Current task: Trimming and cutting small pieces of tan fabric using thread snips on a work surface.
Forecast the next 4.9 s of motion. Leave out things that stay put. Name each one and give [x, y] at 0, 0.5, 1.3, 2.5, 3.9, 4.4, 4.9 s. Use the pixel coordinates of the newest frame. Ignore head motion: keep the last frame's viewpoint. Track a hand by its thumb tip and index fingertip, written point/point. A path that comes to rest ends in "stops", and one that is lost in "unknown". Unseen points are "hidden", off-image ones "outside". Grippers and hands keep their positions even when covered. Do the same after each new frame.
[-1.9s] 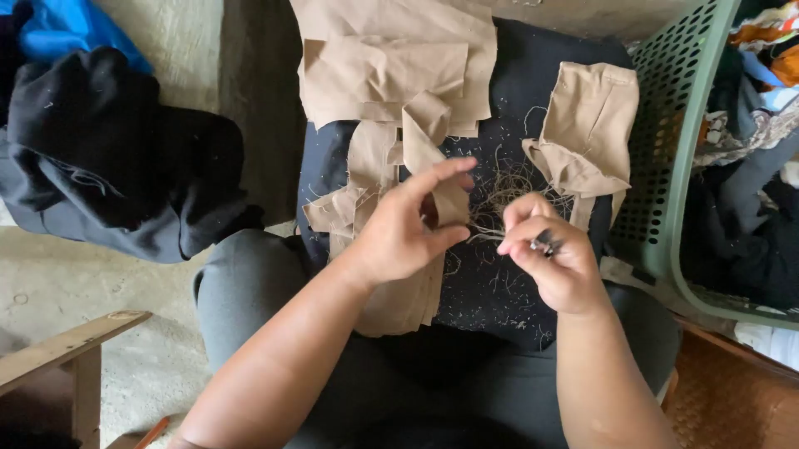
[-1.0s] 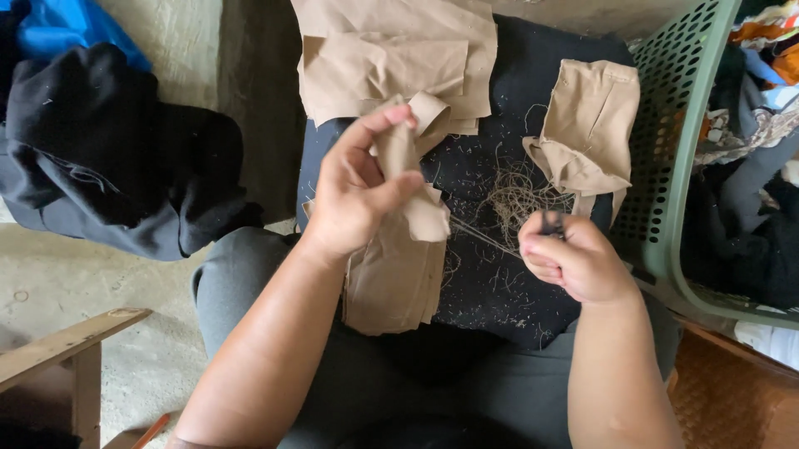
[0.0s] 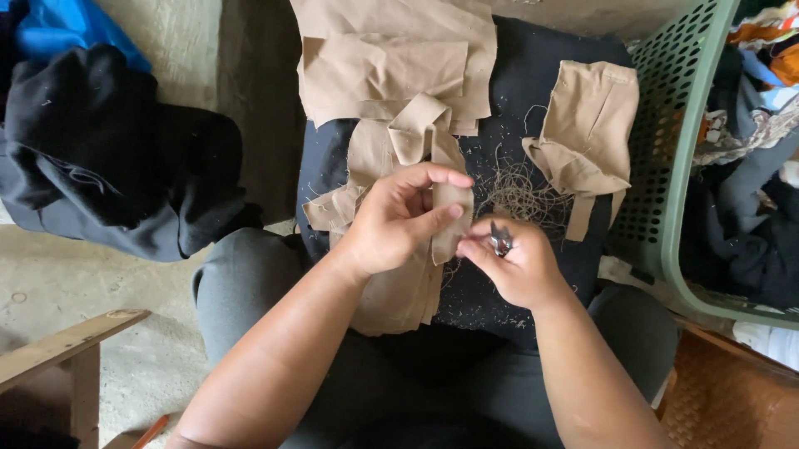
black metal thread snips: [499, 241] [511, 235] [550, 216] [469, 319] [532, 224] [539, 218] [553, 212]
long narrow tan fabric strip: [446, 162] [462, 143] [443, 146] [413, 250] [426, 247] [439, 269] [446, 271]
left hand: [457, 212]/[466, 181] [458, 228]/[471, 198] [439, 209]/[447, 161] [402, 147]/[430, 150] [453, 187]/[444, 167] [491, 216]/[488, 204] [488, 223]/[487, 225]
right hand: [461, 240]/[462, 245] [474, 230]/[469, 240] [515, 207]/[517, 201] [445, 354]/[450, 345] [499, 210]/[498, 203] [505, 220]/[499, 215] [509, 211]/[505, 208]

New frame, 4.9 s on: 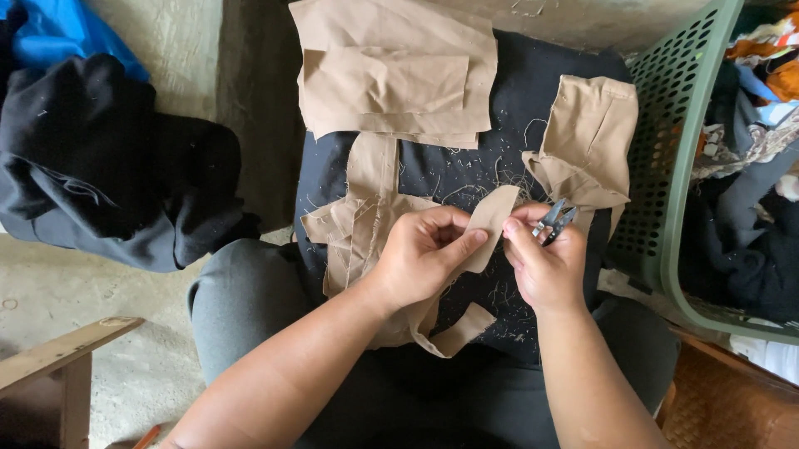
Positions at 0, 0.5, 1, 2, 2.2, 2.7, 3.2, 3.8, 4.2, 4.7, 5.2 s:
black metal thread snips: [551, 224] [548, 220] [527, 222] [546, 258] [544, 235] [628, 205] [714, 215] [560, 260] [535, 260] [505, 260] [500, 281]
long narrow tan fabric strip: [443, 284] [435, 290] [409, 257] [458, 226] [433, 213] [318, 165] [291, 178] [371, 162] [450, 228] [454, 227] [456, 253]
left hand: [485, 236]/[485, 238] [479, 214]/[475, 223] [350, 132]/[356, 143] [474, 237]/[495, 222] [437, 198]/[432, 223] [283, 133]/[297, 148] [231, 134]/[248, 147] [397, 193]/[397, 173] [492, 273]/[483, 209] [471, 292]/[480, 190] [457, 265]/[477, 171]
right hand: [507, 223]/[503, 220] [508, 222]/[502, 219] [502, 226]/[500, 232] [545, 244]/[532, 257] [527, 226]/[516, 238] [597, 199]/[597, 205] [691, 208]/[686, 208] [521, 256]/[514, 250] [463, 259]/[480, 223] [470, 252]/[469, 248] [465, 284]/[480, 292]

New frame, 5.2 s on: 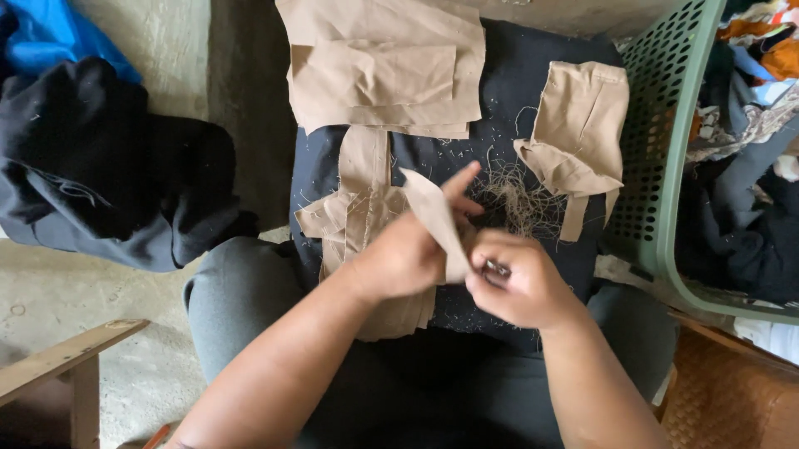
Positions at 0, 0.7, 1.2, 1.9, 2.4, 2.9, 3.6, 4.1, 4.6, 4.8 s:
black metal thread snips: [496, 269] [534, 242] [485, 268] [536, 225] [534, 223] [500, 227] [465, 220] [466, 224] stops
long narrow tan fabric strip: [452, 243] [493, 240] [453, 278] [457, 283] [459, 284] [462, 291] [450, 295] [451, 301] stops
left hand: [454, 255]/[470, 160] [461, 295]/[486, 245] [441, 185]/[442, 176] [489, 248]/[482, 202] [468, 210]/[473, 220] [447, 204]/[454, 214] [439, 204]/[444, 200] [447, 209]/[452, 203] stops
right hand: [461, 273]/[476, 281] [499, 252]/[492, 265] [457, 277]/[467, 294] [502, 222]/[492, 213] [492, 221]/[485, 221] [516, 220]/[472, 201] [469, 232]/[471, 216] [467, 233]/[471, 222] stops

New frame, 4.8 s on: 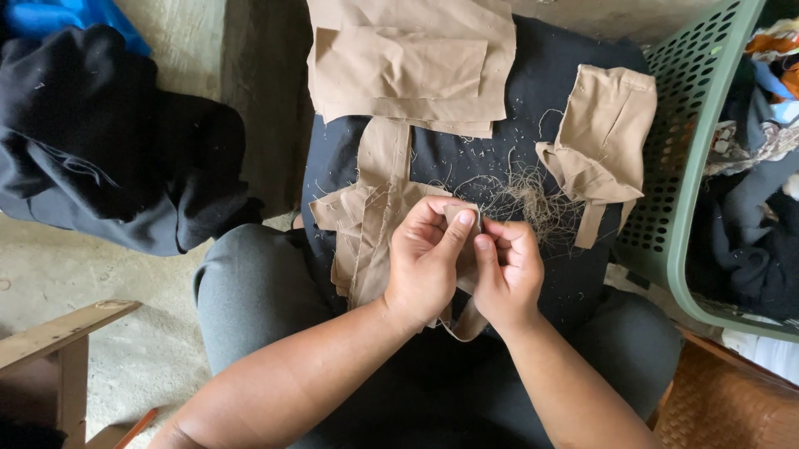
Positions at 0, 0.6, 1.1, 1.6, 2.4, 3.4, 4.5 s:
black metal thread snips: [482, 227] [482, 228] [494, 221] [513, 204] [503, 237] stops
long narrow tan fabric strip: [467, 306] [468, 306] [474, 297] stops
left hand: [469, 211]/[473, 205] [469, 212]/[473, 206] [471, 210]/[474, 206] [467, 205]/[467, 199] [477, 216]/[462, 182] stops
right hand: [483, 235]/[488, 227] [483, 235]/[489, 226] [497, 229]/[498, 222] [526, 221]/[513, 204] [497, 235]/[500, 228] stops

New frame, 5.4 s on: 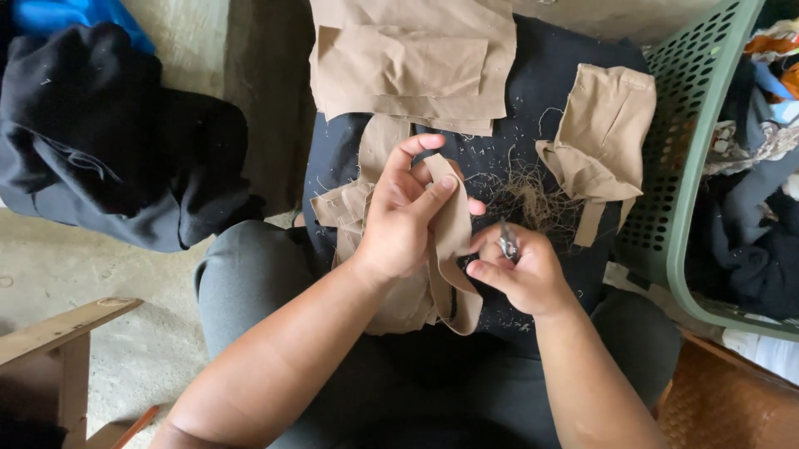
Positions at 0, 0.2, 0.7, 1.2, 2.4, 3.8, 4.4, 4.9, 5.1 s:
black metal thread snips: [507, 242] [493, 251] [530, 254] [582, 220] [565, 214] [562, 206] [552, 255] [517, 258] [530, 247]
long narrow tan fabric strip: [459, 277] [462, 275] [460, 236] [488, 184] [512, 161] [494, 179] [470, 179] [401, 161] [386, 158]
left hand: [451, 181]/[439, 141] [445, 173]/[431, 133] [409, 151]/[336, 82] [496, 251]/[498, 250] [500, 208]/[508, 236] [501, 245]/[524, 205] [479, 217]/[499, 155] [441, 167]/[398, 80] [469, 233]/[463, 240]
right hand: [469, 265]/[471, 255] [455, 272]/[458, 255] [497, 266]/[512, 277] [534, 220]/[542, 186] [531, 214]/[552, 159] [524, 210]/[521, 210] [502, 257]/[528, 224] [479, 267]/[479, 255] [493, 263]/[492, 248]

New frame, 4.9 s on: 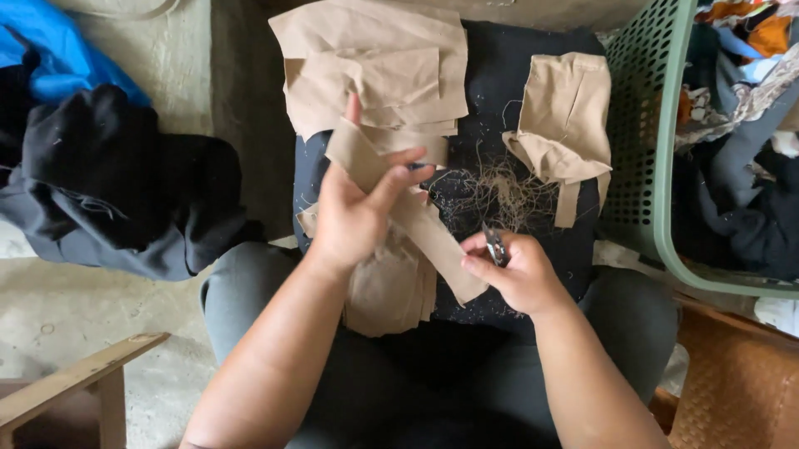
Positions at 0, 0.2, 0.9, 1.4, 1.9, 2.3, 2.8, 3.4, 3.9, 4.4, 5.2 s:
black metal thread snips: [496, 247] [508, 235] [533, 237] [530, 221] [565, 216] [514, 246] [518, 240] [489, 241] [504, 245] [500, 243] [470, 244]
left hand: [400, 168]/[349, 96] [438, 226]/[438, 235] [415, 197]/[414, 197] [443, 234]/[409, 197] [464, 254]/[437, 186] [472, 264]/[449, 193] [468, 258]/[449, 193] [447, 241]/[411, 164] [464, 266]/[456, 220] [441, 233]/[446, 240] [438, 226]/[429, 221]
right hand: [461, 260]/[460, 248] [475, 255]/[472, 240] [485, 254]/[487, 241] [516, 217]/[494, 203] [533, 215]/[525, 182] [468, 266]/[476, 248] [471, 258]/[475, 246] [490, 240]/[463, 238] [466, 252]/[464, 254] [469, 242]/[459, 246] [482, 247]/[445, 241]

